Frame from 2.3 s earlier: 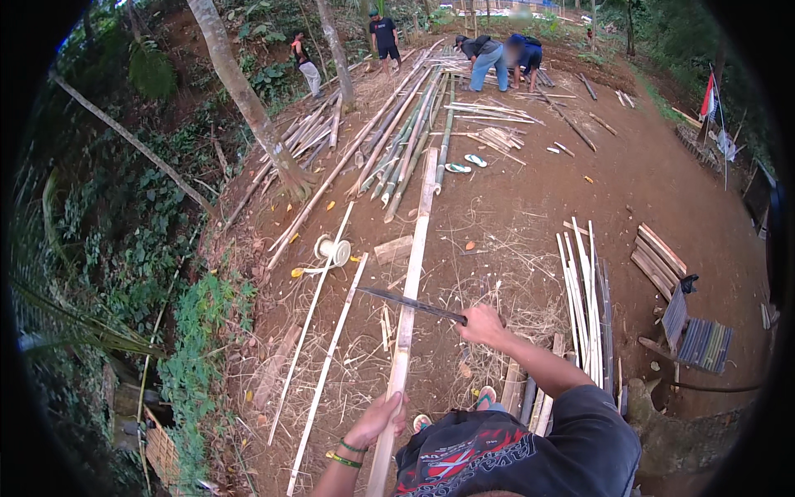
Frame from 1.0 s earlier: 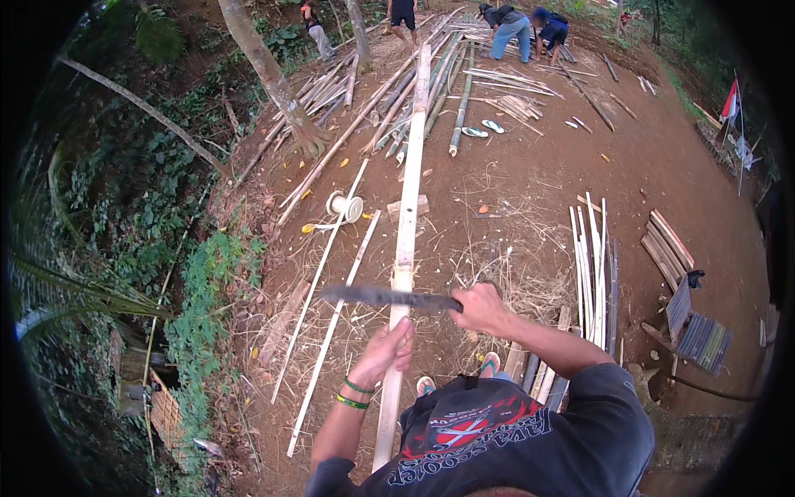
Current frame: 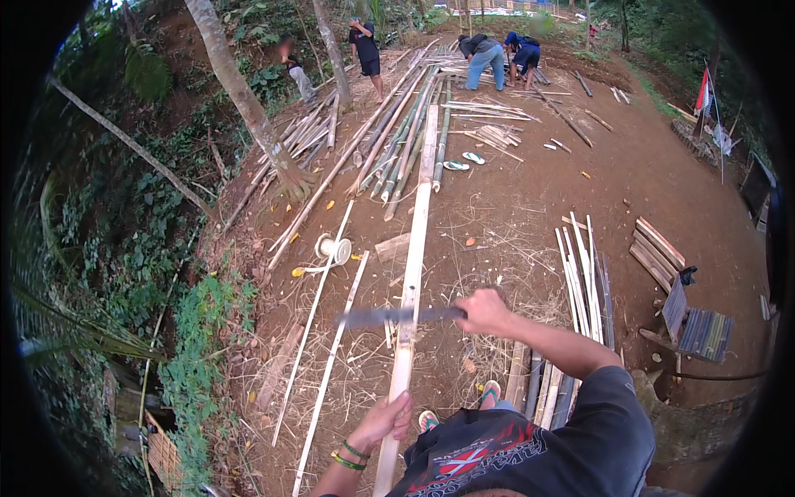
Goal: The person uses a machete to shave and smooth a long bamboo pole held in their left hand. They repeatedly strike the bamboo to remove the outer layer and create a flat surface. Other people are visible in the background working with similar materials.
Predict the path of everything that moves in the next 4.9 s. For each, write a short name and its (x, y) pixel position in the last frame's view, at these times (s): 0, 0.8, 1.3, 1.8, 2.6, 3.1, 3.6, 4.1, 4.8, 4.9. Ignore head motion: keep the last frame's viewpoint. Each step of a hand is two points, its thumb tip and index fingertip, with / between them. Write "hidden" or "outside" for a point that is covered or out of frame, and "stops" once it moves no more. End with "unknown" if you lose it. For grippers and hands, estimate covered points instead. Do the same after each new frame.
long split bamboo slat: (410, 304) (415, 347) (408, 356) (410, 381) (404, 431) (417, 456) (387, 479) (347, 477) (364, 464) (368, 451)
machete with dark blade: (407, 316) (430, 295) (452, 271) (402, 365) (420, 394) (445, 385) (515, 398) (517, 419) (518, 441) (521, 443)
left hand: (407, 393)/(406, 412) (401, 428)/(397, 443) (392, 435)/(389, 450) (398, 436)/(396, 448) outside/(411, 496) outside (364, 486)/(379, 478) (385, 437)/(399, 428) (417, 414)/(431, 409) (423, 403)/(437, 398)
right hand: (465, 313)/(467, 315) (471, 312)/(474, 310) (484, 298)/(492, 296) (415, 400)/(421, 411) (406, 421)/(409, 427) (435, 409)/(436, 415) (515, 422)/(519, 427) (547, 451)/(549, 452) (532, 443)/(537, 443) (535, 445)/(539, 445)

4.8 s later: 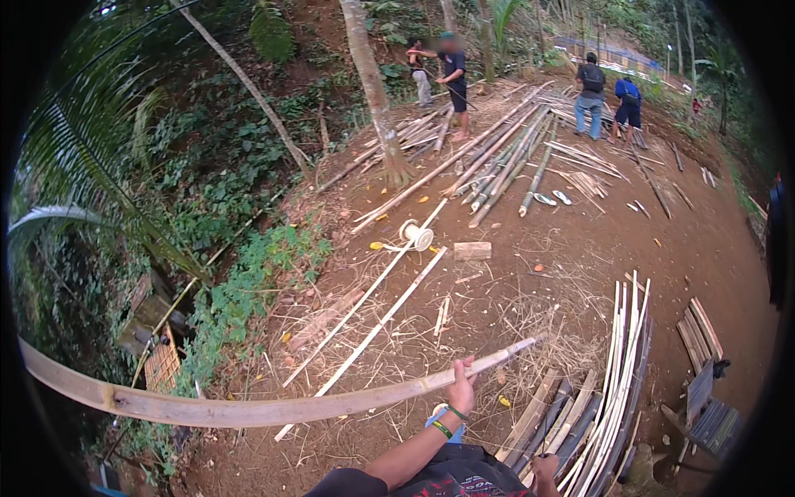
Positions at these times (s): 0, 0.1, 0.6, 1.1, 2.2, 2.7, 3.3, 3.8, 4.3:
long split bamboo slat: (385, 395) (396, 383) (422, 331) (445, 274) (543, 193) (524, 203) (539, 240) (537, 280) (544, 279)
machete with dark blade: (522, 454) (524, 456) (543, 441) (561, 426) (582, 330) (537, 307) (514, 310) stops
left hand: (457, 362)/(469, 364) (466, 352)/(479, 355) (493, 309)/(506, 313) (510, 276)/(517, 289) (552, 190)/(555, 201) (546, 206)/(541, 222) (525, 187)/(522, 207) (551, 175)/(554, 194) (561, 175)/(564, 191)
right hand: (534, 460)/(538, 462) (536, 462)/(539, 465) (539, 461)/(540, 470) (555, 441)/(561, 447) (573, 359)/(572, 374) (535, 323)/(536, 337) (522, 331)/(526, 340) (526, 338)/(528, 341) (534, 338)/(533, 341)

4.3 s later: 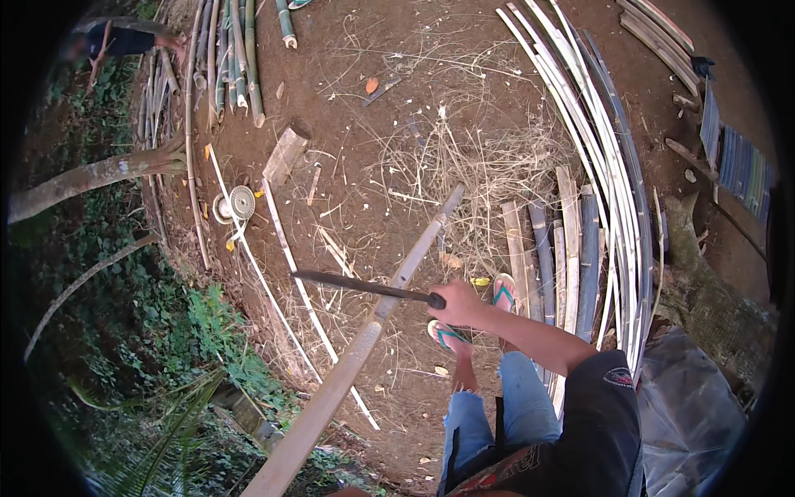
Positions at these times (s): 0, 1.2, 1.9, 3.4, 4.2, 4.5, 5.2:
machete with dark blade: (375, 288) (462, 242) (425, 369) (409, 414) (453, 301) (432, 354) (456, 285)
right hand: (435, 302)/(439, 298) (479, 309)/(491, 317) (435, 429)/(457, 431) (422, 443)/(437, 433) (459, 335)/(474, 341) (450, 380)/(465, 372) (456, 323)/(456, 334)

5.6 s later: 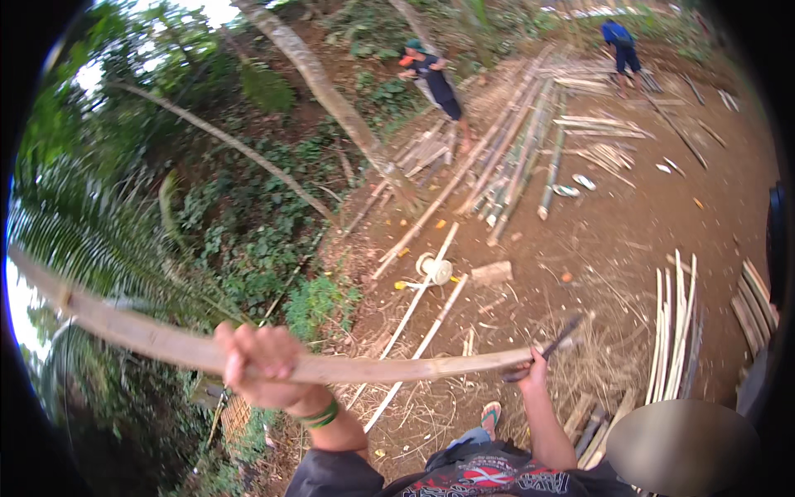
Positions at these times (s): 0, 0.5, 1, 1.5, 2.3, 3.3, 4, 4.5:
long split bamboo slat: (311, 368) (498, 392) (494, 399) (504, 393) (496, 416) (499, 401) (479, 406) (522, 403)
machete with dark blade: (550, 348) (554, 360) (493, 402) (515, 371) (589, 372) (596, 331) (602, 331) (610, 327)
left hand: (244, 350)/(247, 353) (287, 413)/(294, 413) (380, 396)/(368, 405) (493, 383)/(490, 406) (436, 452)/(421, 452) (377, 473)/(378, 467) (337, 487)/(339, 483) (391, 477)/(385, 474)
right hand: (536, 345)/(533, 353) (523, 375)/(524, 381) (477, 405)/(480, 416) (492, 400)/(490, 408) (604, 404)/(605, 404) (624, 356)/(625, 357) (628, 363)/(629, 361) (593, 366)/(595, 377)

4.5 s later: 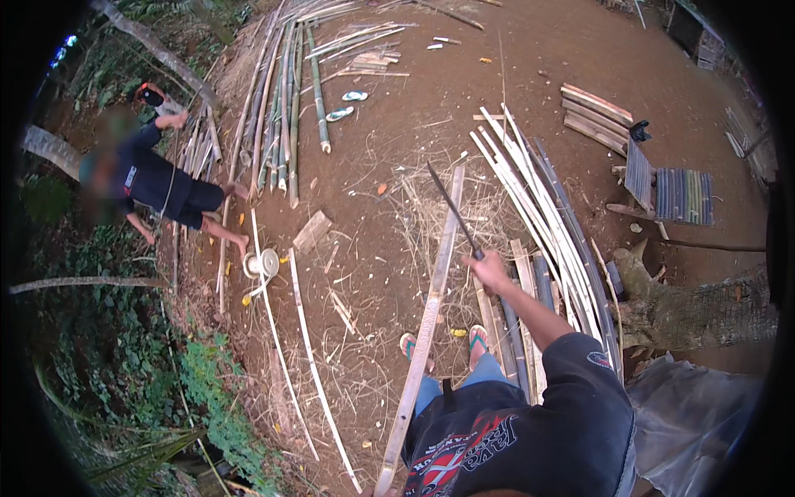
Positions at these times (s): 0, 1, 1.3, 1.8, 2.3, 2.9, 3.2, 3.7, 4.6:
long split bamboo slat: (425, 335) (372, 326) (365, 314) (356, 298) (351, 287) (347, 297) (350, 298) (367, 298) (339, 291)
machete with dark blade: (456, 214) (403, 176) (380, 188) (343, 356) (352, 319) (344, 254) (356, 196) (402, 133) (312, 197)
left hand: (388, 481)/(382, 481) (365, 435)/(371, 442) (352, 414)/(358, 424) (353, 395)/(365, 413) (360, 412)/(360, 423) (353, 414)/(366, 433) (356, 427)/(367, 445) (368, 439)/(374, 453) (357, 397)/(381, 407)
right hand: (465, 259)/(474, 266) (383, 227)/(393, 232) (393, 250)/(404, 250) (402, 341)/(413, 334) (415, 302)/(418, 294) (412, 263)/(421, 262) (424, 222)/(428, 224) (447, 193)/(445, 196) (320, 286)/(339, 293)

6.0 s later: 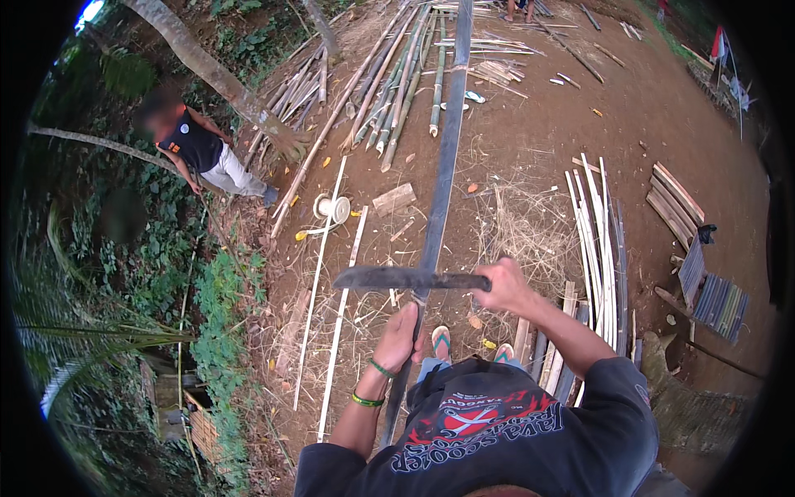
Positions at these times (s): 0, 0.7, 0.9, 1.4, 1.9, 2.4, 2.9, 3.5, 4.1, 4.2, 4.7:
long split bamboo slat: (434, 242) (442, 222) (428, 226) (431, 226) (427, 226) (425, 230) (440, 236) (435, 249) (441, 253) (440, 256) (420, 243)
machete with dark blade: (420, 280) (439, 241) (414, 288) (426, 298) (450, 189) (421, 269) (441, 202) (468, 179) (529, 149) (514, 183) (411, 286)
left hand: (412, 305)/(423, 325) (409, 324)/(418, 350) (403, 326)/(414, 346) (406, 347)/(414, 364) (398, 358)/(405, 378) (397, 335)/(406, 363) (410, 331)/(420, 365) (399, 343)/(408, 374) (388, 364)/(407, 392) (395, 360)/(413, 382) (413, 334)/(436, 346)
right hand: (474, 293)/(481, 290) (493, 256)/(498, 254) (480, 282)/(488, 282) (487, 263)/(491, 261) (498, 211)/(499, 210) (468, 290)/(474, 289) (495, 230)/(504, 232) (516, 208)/(516, 206) (529, 162)/(535, 166) (512, 198)/(516, 204) (469, 292)/(474, 287)

